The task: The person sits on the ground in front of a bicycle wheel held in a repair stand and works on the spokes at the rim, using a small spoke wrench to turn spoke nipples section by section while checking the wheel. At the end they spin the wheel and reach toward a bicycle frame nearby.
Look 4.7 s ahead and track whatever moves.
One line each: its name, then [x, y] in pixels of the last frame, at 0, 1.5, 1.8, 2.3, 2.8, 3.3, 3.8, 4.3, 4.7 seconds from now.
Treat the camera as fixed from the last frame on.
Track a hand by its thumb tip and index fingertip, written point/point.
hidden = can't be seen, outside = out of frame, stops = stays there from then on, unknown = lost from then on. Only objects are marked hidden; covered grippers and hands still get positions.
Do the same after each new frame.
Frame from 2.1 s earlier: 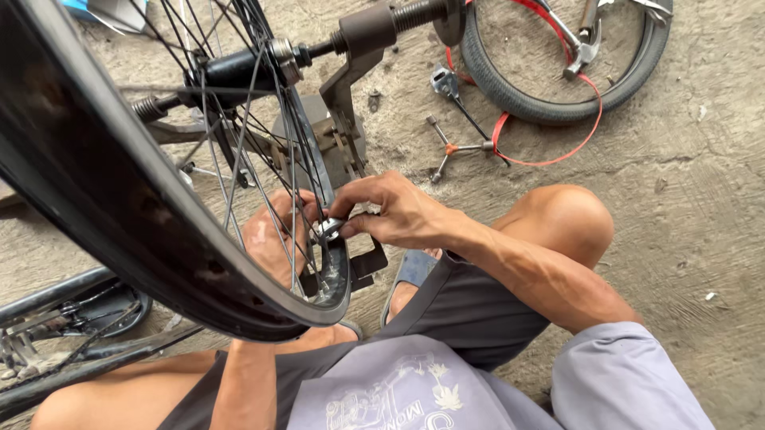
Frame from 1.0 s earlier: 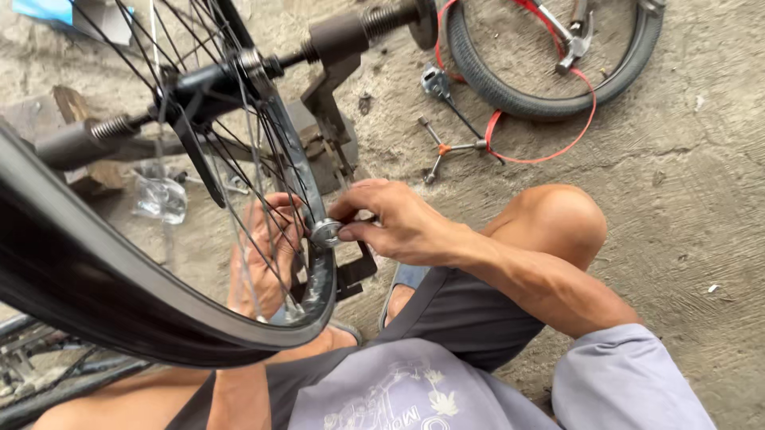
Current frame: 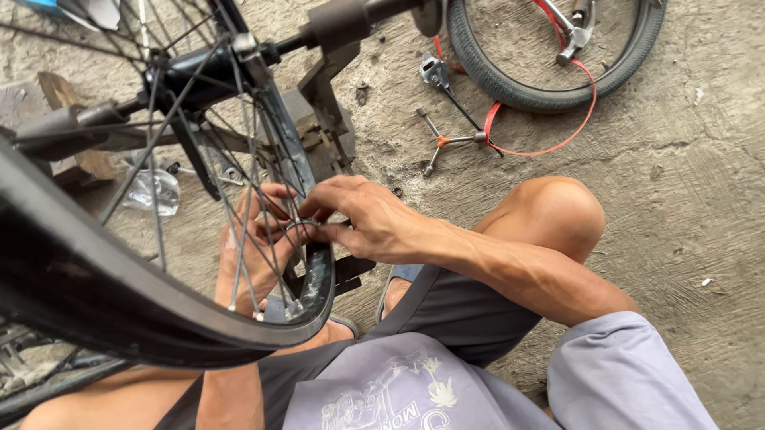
left hand: [305, 228]/[285, 200] [299, 220]/[292, 196] [292, 235]/[286, 194] [299, 231]/[289, 197] [303, 230]/[292, 192] [291, 232]/[290, 196] [301, 235]/[286, 202] [301, 241]/[291, 199] [315, 222]/[296, 216]
right hand: [318, 238]/[310, 217] [323, 227]/[311, 210] [331, 236]/[313, 221] [326, 244]/[313, 222] [324, 249]/[307, 217] [324, 228]/[314, 212] [324, 225]/[304, 216] [318, 215]/[299, 212] [333, 234]/[307, 206]

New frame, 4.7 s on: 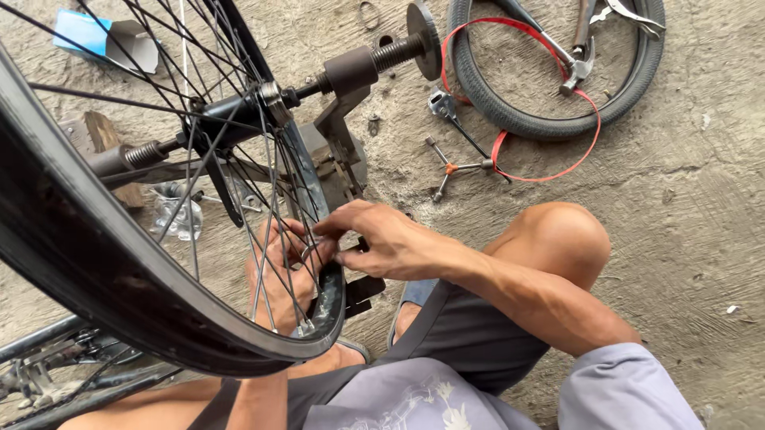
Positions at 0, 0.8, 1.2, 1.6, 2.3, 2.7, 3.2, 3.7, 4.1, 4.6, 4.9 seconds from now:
left hand: [329, 247]/[310, 241] [304, 234]/[317, 224] [325, 258]/[319, 223] [308, 231]/[310, 217] [303, 237]/[307, 218] [318, 239]/[302, 226] [321, 252]/[319, 226] [314, 247]/[311, 249] [341, 245]/[310, 219] [335, 251]/[309, 224] [342, 256]/[312, 215]
right hand: [345, 258]/[321, 231] [341, 253]/[338, 230] [339, 242]/[328, 231] [339, 239]/[319, 229] [345, 253]/[324, 232] [343, 255]/[336, 233] [347, 246]/[348, 232] [341, 248]/[340, 230] [349, 260]/[323, 233] [331, 240]/[316, 230] [358, 227]/[352, 219]

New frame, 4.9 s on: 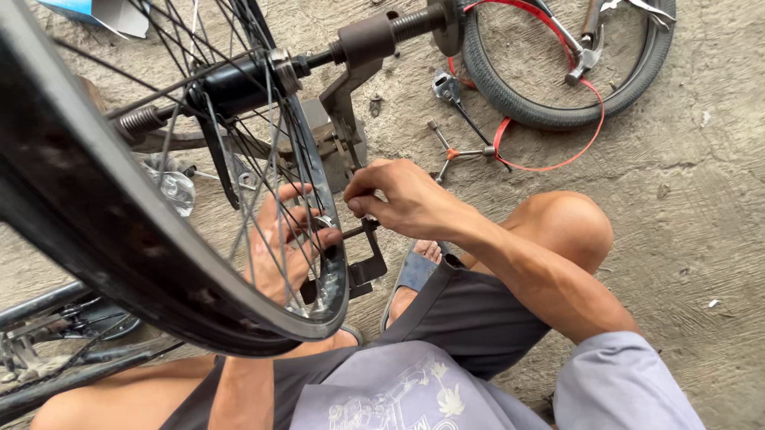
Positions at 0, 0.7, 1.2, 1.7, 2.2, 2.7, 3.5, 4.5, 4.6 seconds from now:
small round silver spoke wrench: [325, 222] [346, 199] [326, 230] [321, 232] stops
left hand: [341, 237]/[310, 195] [309, 211]/[312, 220] [308, 229]/[305, 215] [304, 215]/[304, 213] [309, 234]/[303, 208] [310, 232]/[304, 202] [299, 218]/[304, 208] [304, 247]/[301, 201] [308, 245]/[304, 201]
right hand: [358, 209]/[351, 201] [359, 209]/[356, 191] [334, 232]/[321, 211] [339, 223]/[319, 210] [338, 239]/[322, 218] [341, 234]/[331, 217] [337, 230]/[322, 223] [340, 228]/[324, 215] [342, 231]/[327, 220]

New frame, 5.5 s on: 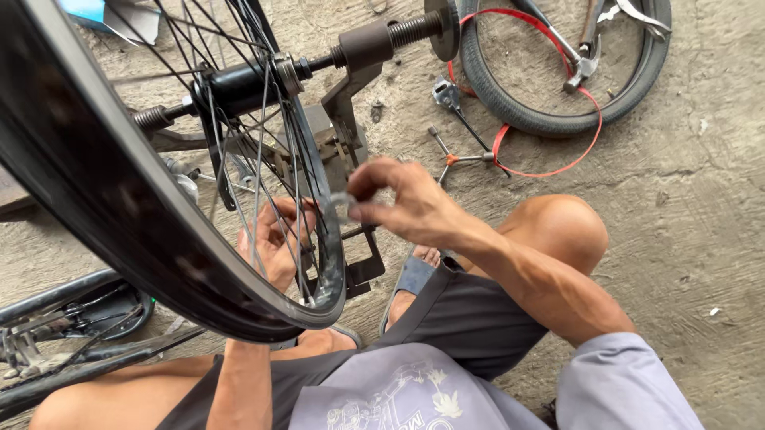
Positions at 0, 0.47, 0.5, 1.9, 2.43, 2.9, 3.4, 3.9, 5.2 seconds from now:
small round silver spoke wrench: [339, 208] [325, 233] stops
left hand: [310, 214]/[310, 212] [306, 235]/[312, 222] [307, 235]/[312, 222] [324, 245]/[307, 209] [316, 243]/[313, 220] [326, 242]/[314, 218] [323, 247]/[319, 229] [323, 248]/[324, 224] [316, 251]/[317, 245]
right hand: [357, 219]/[352, 202] [339, 244]/[341, 224] [340, 245]/[342, 226] [345, 249]/[320, 230] [344, 238]/[335, 216] [341, 245]/[321, 215] [338, 220]/[333, 214] [339, 253]/[328, 223] [344, 220]/[334, 217]

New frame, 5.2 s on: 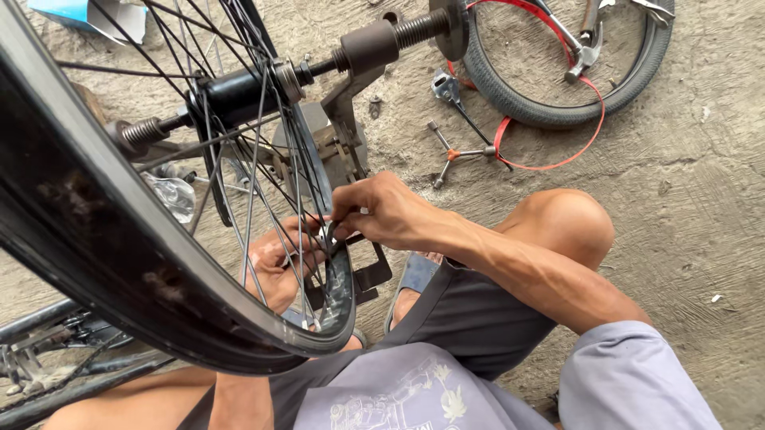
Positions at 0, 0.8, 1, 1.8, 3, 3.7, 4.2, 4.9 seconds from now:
left hand: [319, 253]/[319, 247] [333, 254]/[325, 223] [322, 255]/[319, 236] [319, 249]/[310, 242] [334, 252]/[311, 208] [319, 236]/[300, 212] [308, 207]/[305, 198] [315, 232]/[305, 220]
right hand: [347, 222]/[336, 219] [341, 255]/[328, 226] [347, 241]/[337, 222] [344, 225]/[336, 223] [342, 259]/[334, 238] [353, 257]/[330, 230] [332, 245]/[327, 216] [341, 235]/[316, 216]

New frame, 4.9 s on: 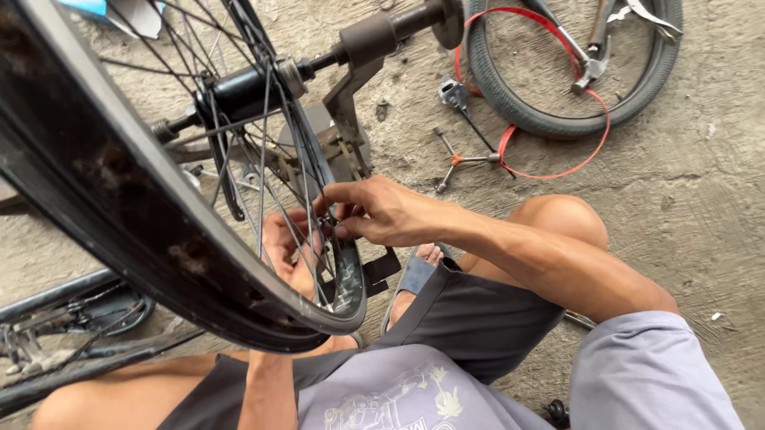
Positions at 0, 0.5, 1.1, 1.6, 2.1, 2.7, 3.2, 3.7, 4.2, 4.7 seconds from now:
small round silver spoke wrench: [329, 225] [341, 182] [348, 198] [341, 207] [341, 221] [330, 234] [320, 235] [317, 234] [328, 237] [327, 231]
left hand: [316, 229]/[306, 218] [307, 203]/[312, 204] [298, 212]/[308, 209] [306, 205]/[318, 192] [312, 220]/[315, 197] [323, 238]/[311, 190] [309, 241]/[311, 226] [310, 222]/[310, 204] [277, 216]/[306, 215] [320, 233]/[314, 220]
right hand: [341, 234]/[317, 213] [339, 193]/[361, 192] [360, 192]/[347, 170] [359, 204]/[339, 181] [356, 225]/[340, 198] [345, 239]/[327, 216] [337, 242]/[333, 224] [332, 241]/[327, 226] [342, 245]/[337, 220] [343, 226]/[339, 217]

